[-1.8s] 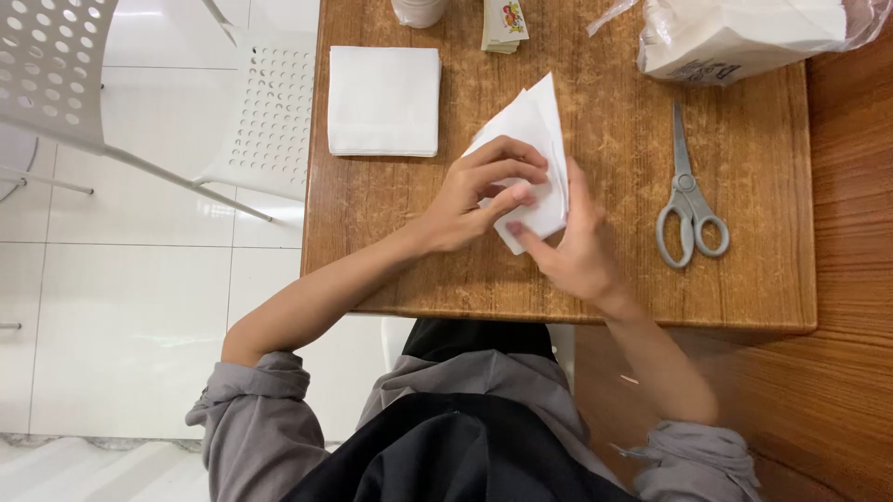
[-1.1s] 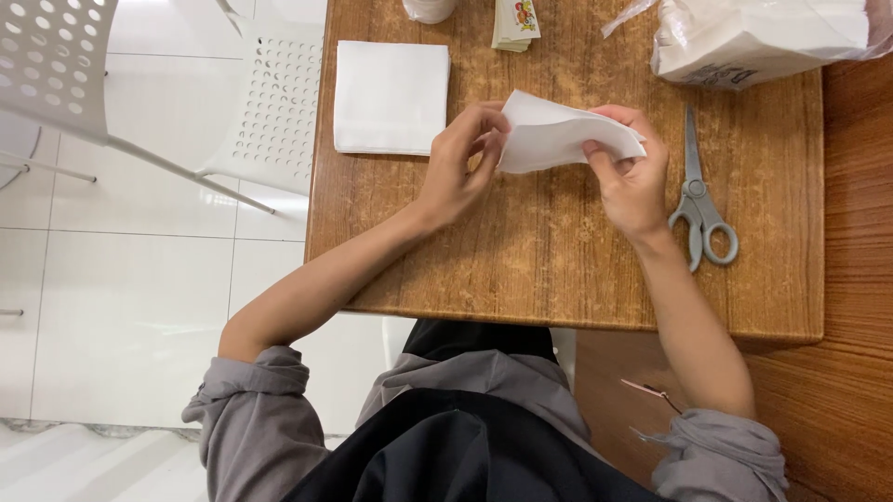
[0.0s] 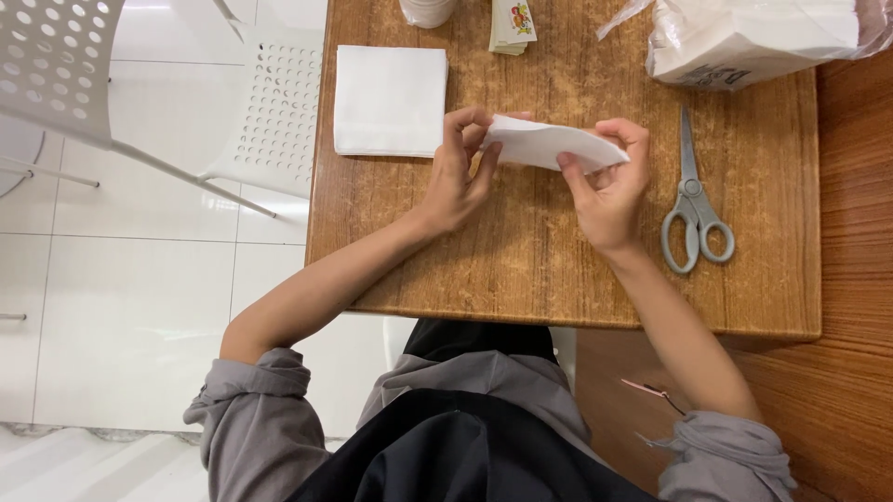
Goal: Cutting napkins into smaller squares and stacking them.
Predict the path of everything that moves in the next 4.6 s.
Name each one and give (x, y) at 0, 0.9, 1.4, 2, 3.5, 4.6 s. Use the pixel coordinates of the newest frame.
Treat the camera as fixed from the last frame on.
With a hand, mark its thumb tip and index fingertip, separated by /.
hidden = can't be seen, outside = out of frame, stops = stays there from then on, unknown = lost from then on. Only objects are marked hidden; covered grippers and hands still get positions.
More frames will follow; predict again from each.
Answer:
white napkin squares: (551, 145) (382, 85) (389, 92) (397, 96) stops
left hand: (509, 145)/(502, 124) (339, 73)/(338, 41) (350, 73)/(335, 74) (362, 61)/(331, 23) (381, 60)/(370, 49) (381, 59)/(373, 52)
right hand: (558, 148)/(597, 121) (428, 110)/(436, 82) (431, 109)/(442, 75) (838, 5)/outside (794, 43)/(794, 36) (792, 42)/(788, 42)

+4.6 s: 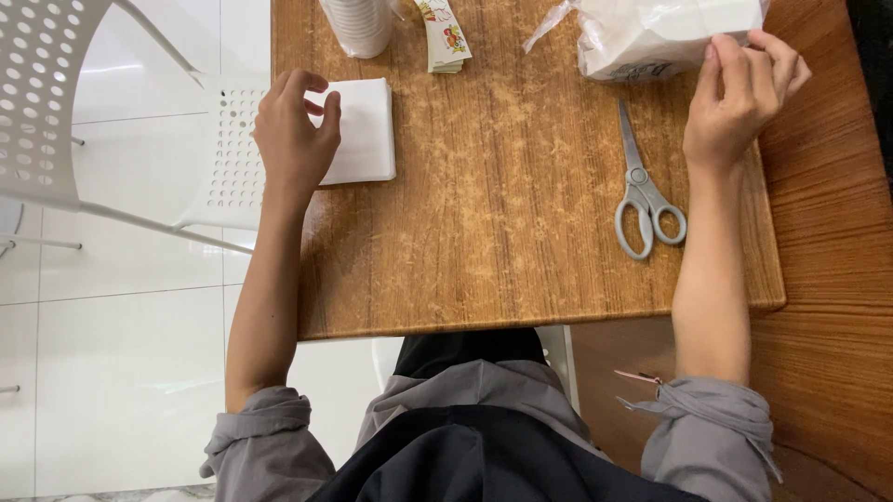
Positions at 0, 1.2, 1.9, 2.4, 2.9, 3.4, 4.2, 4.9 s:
white paper napkin: hidden hidden (726, 74) (510, 206) (490, 260) (472, 239) (484, 226) (498, 241)
gray scissors: (638, 179) (638, 179) (638, 179) (638, 179) (638, 179) (638, 181) (591, 362) (543, 341)
left hand: (333, 96)/(324, 90) (333, 94)/(327, 89) (373, 105)/(367, 91) (490, 224)/(478, 138) (455, 214)/(480, 168) (435, 219)/(467, 231) (471, 245)/(491, 199) (488, 266)/(521, 212)
right hand: (709, 34)/(705, 35) (713, 28)/(705, 35) (693, 83)/(729, 106) (484, 219)/(474, 192) (503, 205)/(493, 171) (637, 219)/(654, 209) (603, 447)/(574, 364) (560, 426)/(527, 335)

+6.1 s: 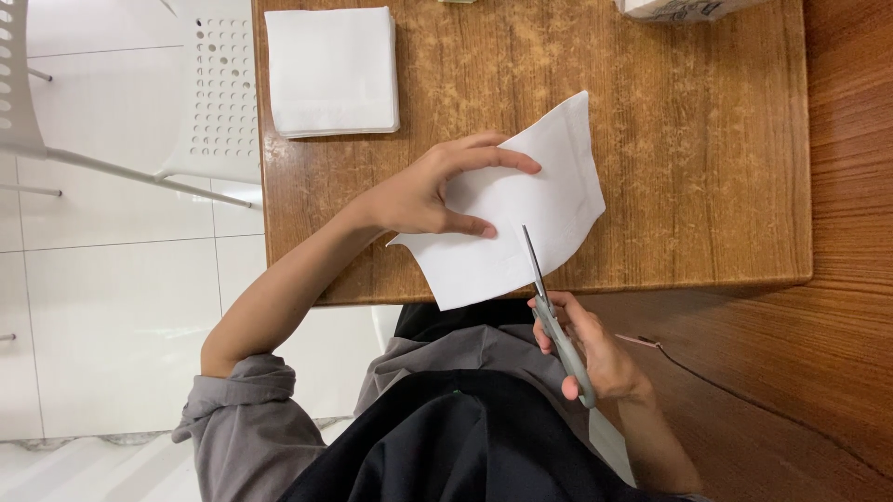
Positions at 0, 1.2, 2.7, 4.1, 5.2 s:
white paper napkin: (505, 209) (505, 210) (496, 205) (511, 236) (512, 255)
gray scissors: (547, 314) (547, 311) (541, 297) (540, 294) (546, 303)
left hand: (495, 236)/(533, 174) (495, 236)/(532, 174) (485, 233)/(525, 170) (501, 263)/(542, 199) (498, 254)/(539, 199)
right hand: (563, 401)/(530, 303) (565, 401)/(530, 300) (541, 361)/(535, 302) (551, 361)/(529, 302) (551, 361)/(529, 310)

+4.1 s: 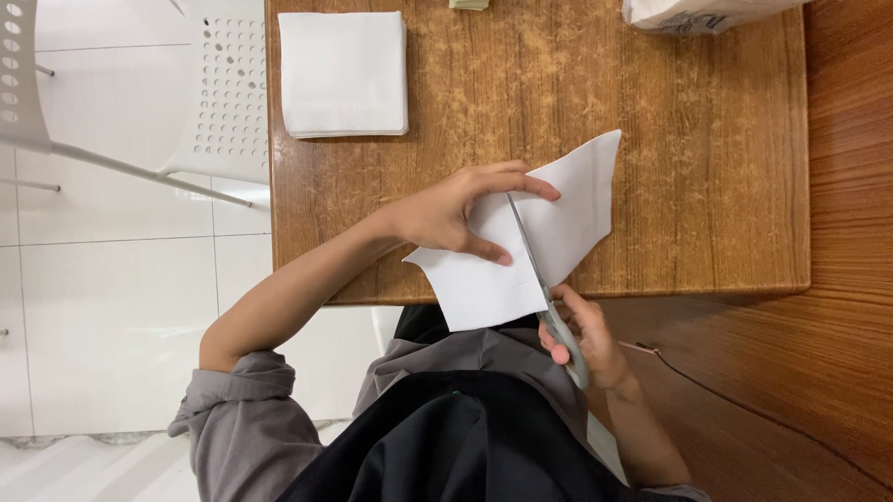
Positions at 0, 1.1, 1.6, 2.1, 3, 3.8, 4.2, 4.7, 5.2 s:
white paper napkin: (519, 237) (520, 256) (516, 270) (530, 269) (516, 236) (520, 205) (534, 180) (538, 145) (417, 51)
gray scissors: (546, 296) (551, 304) (541, 297) (531, 300) (683, 166) (704, 171) stops
left hand: (508, 263)/(550, 202) (505, 254)/(548, 201) (501, 273)/(548, 224) (500, 275)/(549, 227) (492, 225)/(528, 200) (496, 174)/(517, 177) (481, 158)/(505, 170) (492, 151)/(485, 78) (357, 50)/outside
right hand: (555, 362)/(533, 304) (555, 363)/(532, 312) (553, 352)/(543, 279) (547, 333)/(544, 317) (652, 202)/(669, 171) (491, 255)/(507, 235) (562, 199)/(614, 128) (562, 149)/(574, 137) (456, 93)/(460, 58)

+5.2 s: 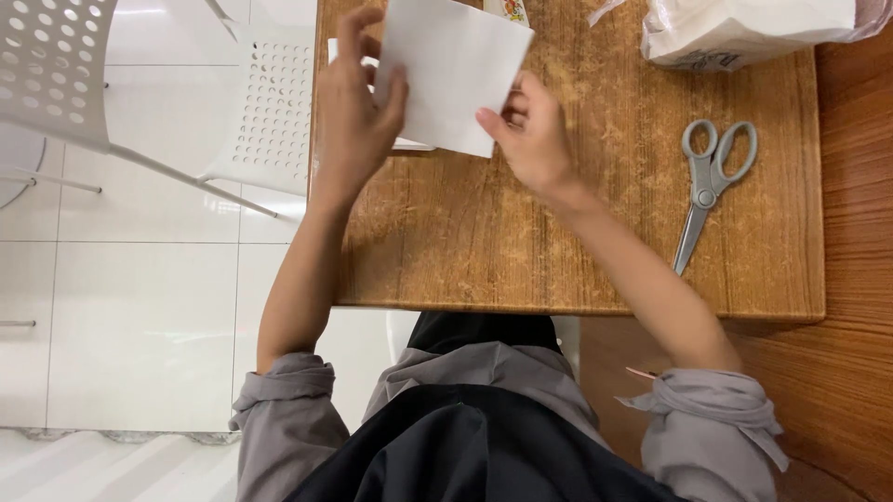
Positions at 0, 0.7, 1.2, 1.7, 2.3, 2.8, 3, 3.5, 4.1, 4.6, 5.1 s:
white paper napkin: (449, 74) (381, 95) stops
white paper napkin: hidden hidden hidden hidden hidden outside (783, 78) (578, 222) (540, 280) (523, 235) (514, 224)
gray scissors: (703, 197) (703, 197) (703, 197) (703, 197) (703, 197) (703, 197) (703, 197) (703, 197) (703, 197) (735, 209) (678, 277)
left hand: (394, 71)/(379, 13) (322, 95)/(320, 82) (324, 100)/(318, 91) (331, 79)/(318, 56) (329, 77)/(323, 60) (375, 58)/(369, 41) (422, 76)/(416, 62) (472, 142)/(522, 136) (539, 244)/(571, 190) (498, 219)/(512, 201) (513, 212)/(510, 191)
right hand: (482, 114)/(487, 82) (418, 110)/(432, 83) (582, 6)/(577, 6) (808, 28)/(806, 29) (799, 16)/(796, 32) outside (854, 47)/(876, 46) (693, 237)/(681, 235) (592, 203)/(577, 209) (775, 225)/(749, 185) (701, 319)/(710, 266)

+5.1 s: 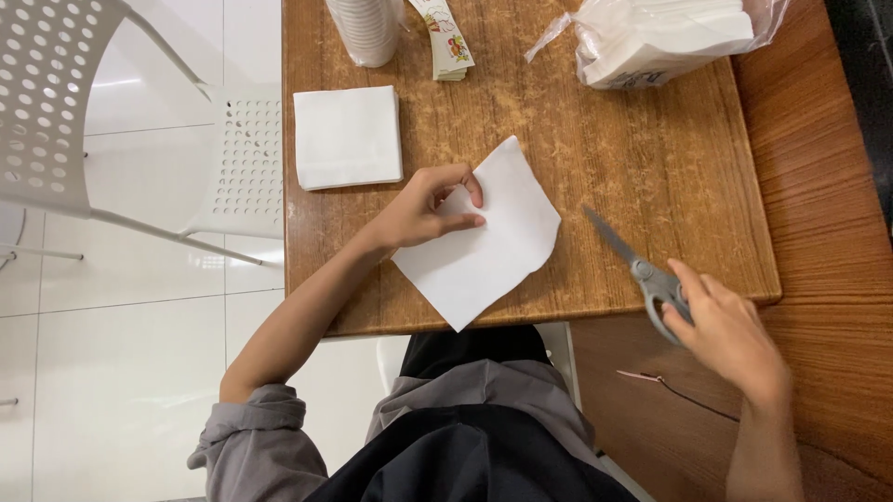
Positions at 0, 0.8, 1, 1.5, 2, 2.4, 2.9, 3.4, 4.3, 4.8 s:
white paper napkin: (481, 237) (498, 245) (496, 247) (497, 246) (497, 247) (493, 247) (492, 244) (490, 244) (491, 245) (503, 259)
gray scissors: (643, 272) (555, 337) (553, 333) (549, 328) (548, 326) (546, 327) (542, 321) stops
left hand: (480, 226)/(474, 207) (491, 256)/(510, 216) (491, 259)/(511, 218) (493, 260)/(513, 219) (494, 259)/(514, 221) (495, 261)/(515, 222) (490, 258)/(513, 217) (486, 256)/(511, 214) (484, 261)/(509, 220) (485, 287)/(520, 235)
right hand: (672, 310)/(672, 259) (571, 417)/(536, 343) (571, 410)/(535, 341) (567, 409)/(534, 339) (568, 409)/(533, 333) (565, 404)/(533, 335) (559, 392)/(537, 337) (547, 383)/(538, 336) (546, 374)/(540, 337) (559, 371)/(530, 340)

